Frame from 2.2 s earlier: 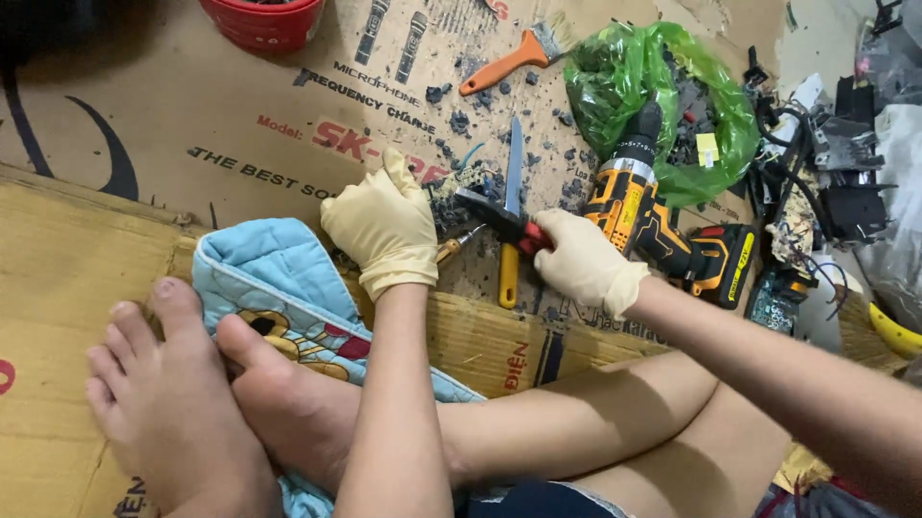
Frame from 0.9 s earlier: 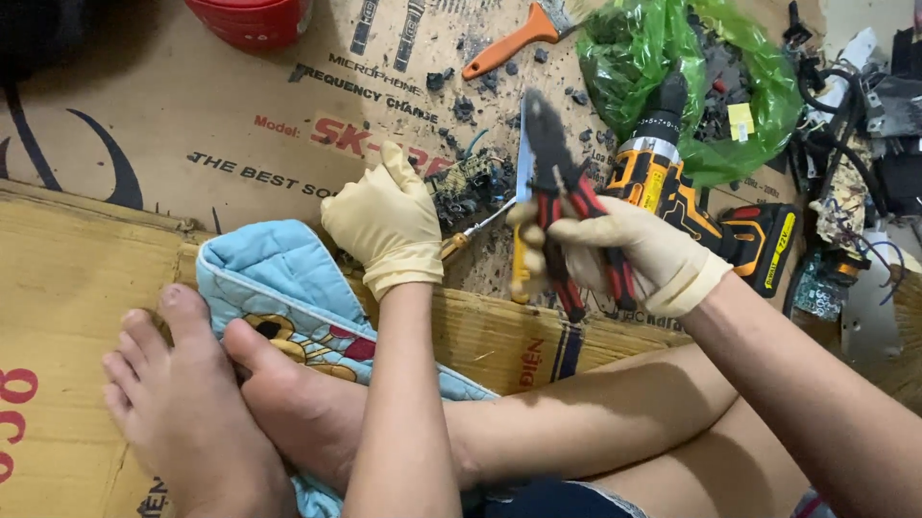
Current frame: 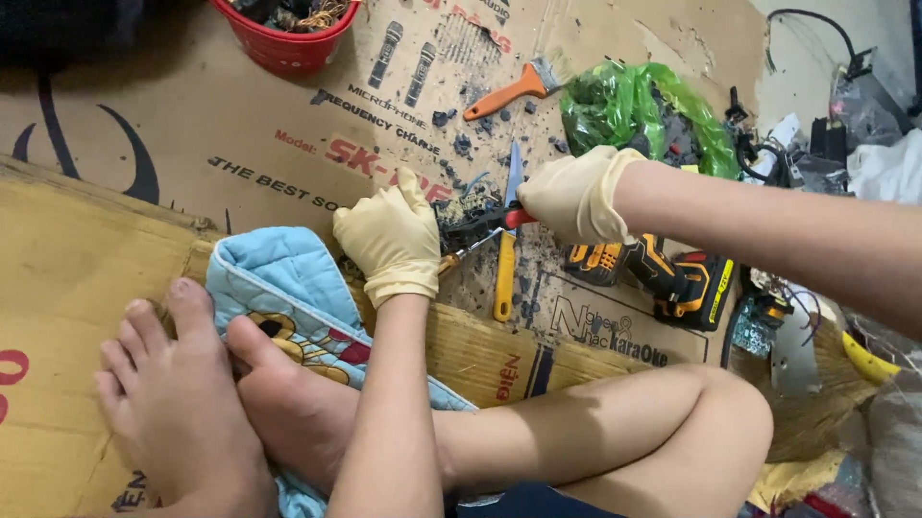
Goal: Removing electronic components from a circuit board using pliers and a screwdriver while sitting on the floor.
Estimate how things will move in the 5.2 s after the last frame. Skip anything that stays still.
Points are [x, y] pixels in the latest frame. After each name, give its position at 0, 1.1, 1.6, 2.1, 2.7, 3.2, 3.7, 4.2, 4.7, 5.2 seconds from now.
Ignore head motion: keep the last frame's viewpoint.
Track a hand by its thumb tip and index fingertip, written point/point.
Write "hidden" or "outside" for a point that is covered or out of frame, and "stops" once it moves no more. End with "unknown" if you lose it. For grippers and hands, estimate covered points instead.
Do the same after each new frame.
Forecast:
red and black pliers: [514, 216] [511, 291] [517, 249] [508, 270] [517, 277] [521, 307] [519, 217] [496, 234] [507, 284] [493, 248]
right hand: [565, 225]/[552, 210] [491, 323]/[494, 302] [545, 276]/[535, 258] [528, 318]/[522, 319] [522, 308]/[517, 304] [521, 347]/[516, 317] [552, 215]/[547, 199] [549, 253]/[550, 261] [525, 321]/[492, 294] [504, 282]/[529, 265]

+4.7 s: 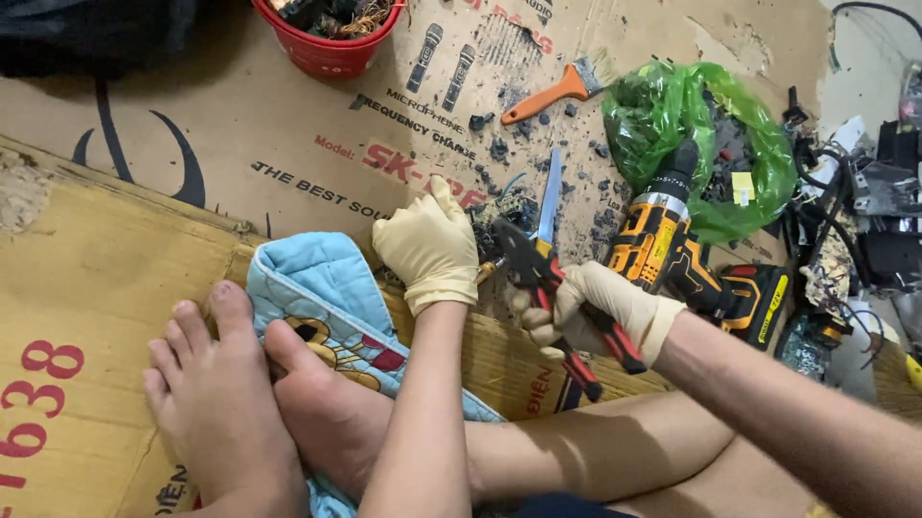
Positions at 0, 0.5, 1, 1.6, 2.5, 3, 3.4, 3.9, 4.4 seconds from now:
red and black pliers: [552, 292] [537, 254] [541, 259] [546, 264] [596, 293] [608, 369] stops
amber-handled screwdriver: [488, 268] [488, 268] [488, 268] [488, 268] [488, 268] [515, 270] [540, 272] [535, 256] [525, 245]
right hand: [564, 326]/[530, 297] [543, 285]/[569, 268] [520, 310]/[527, 301] [566, 290]/[557, 282] [558, 310]/[598, 307] [513, 277]/[518, 288] [541, 280]/[539, 265] [548, 260]/[537, 277] [534, 249]/[527, 256]

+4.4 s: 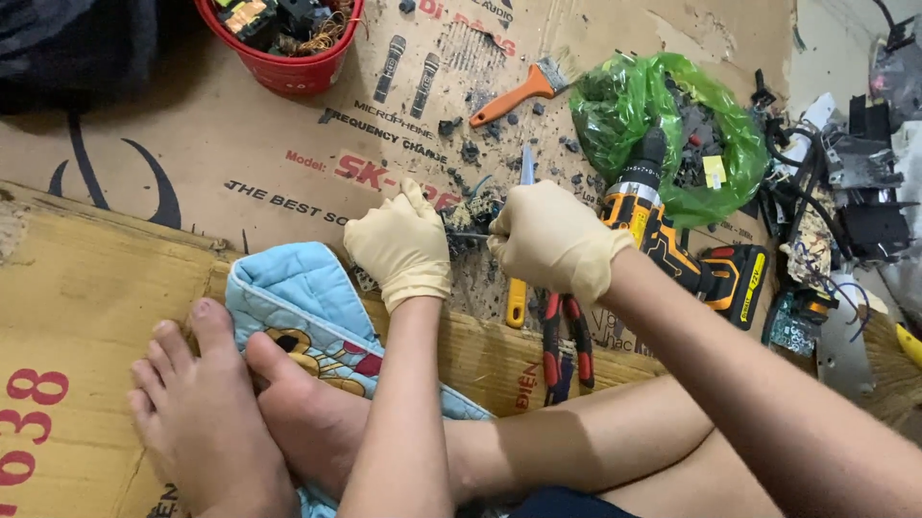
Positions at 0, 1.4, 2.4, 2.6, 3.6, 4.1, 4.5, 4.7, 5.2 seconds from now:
amber-handled screwdriver: [497, 239] [512, 267] [502, 273] [518, 275] [519, 218] [610, 317] [594, 312] [592, 304] [579, 304]
circuit board: [464, 219] [480, 223] [480, 216] [491, 219] [477, 226] [468, 217] [475, 219] [481, 216] [487, 239]
left hand: [411, 195]/[408, 215] [422, 193]/[417, 215] [418, 188]/[417, 214] [421, 190]/[418, 214] [422, 191]/[418, 214] [424, 182]/[423, 206] [433, 184]/[427, 209] [435, 185]/[429, 210] [444, 197]/[434, 223]
right hand: [503, 241]/[499, 249] [506, 275]/[505, 255] [489, 276]/[489, 253] [511, 283]/[508, 262] [513, 228]/[503, 221] [598, 326]/[612, 305] [531, 335]/[565, 335] [542, 322]/[558, 332] [571, 328]/[566, 335]

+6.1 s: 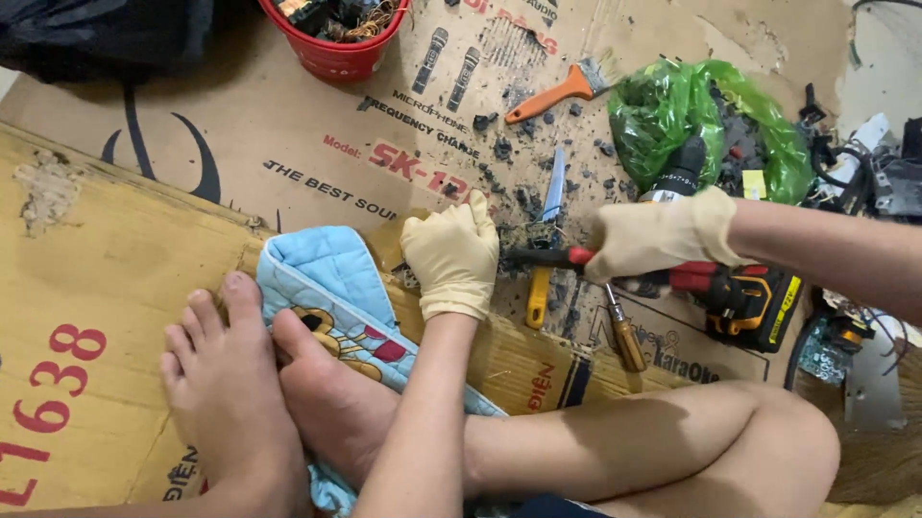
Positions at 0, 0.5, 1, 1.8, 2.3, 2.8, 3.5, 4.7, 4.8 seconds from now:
red and black pliers: [591, 260] [590, 274] [606, 240] [643, 245] [594, 218] [580, 269] [554, 261] [657, 368] [676, 367]
right hand: [602, 274]/[608, 282] [604, 302]/[609, 291] [618, 225]/[616, 221] [646, 229]/[644, 218] [599, 202]/[598, 199] [600, 274]/[612, 293] [584, 282]/[598, 291] [585, 377]/[577, 364] [602, 374]/[587, 359]

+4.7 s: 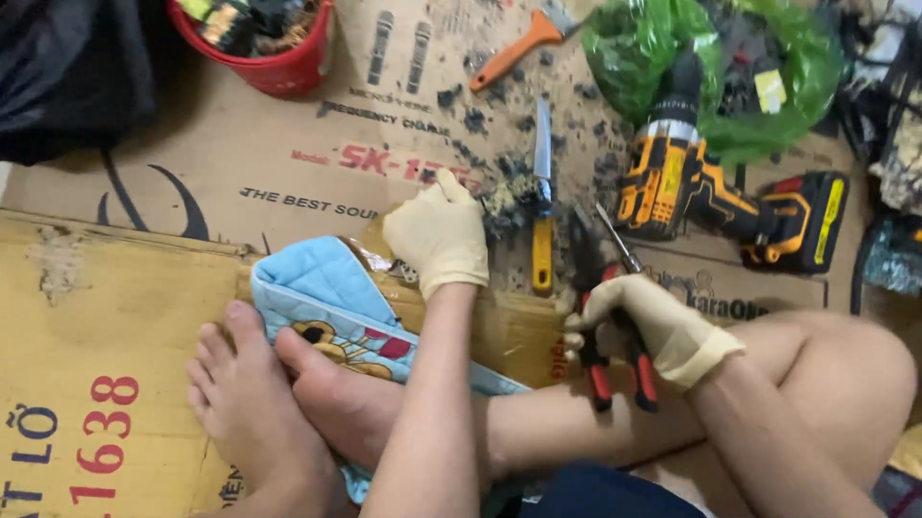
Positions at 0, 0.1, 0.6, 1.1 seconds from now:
red and black pliers: [602, 295] [617, 293] [597, 294] [556, 287]
right hand: [578, 321]/[572, 311] [598, 316]/[583, 304] [580, 331]/[576, 324] [551, 319]/[539, 313]

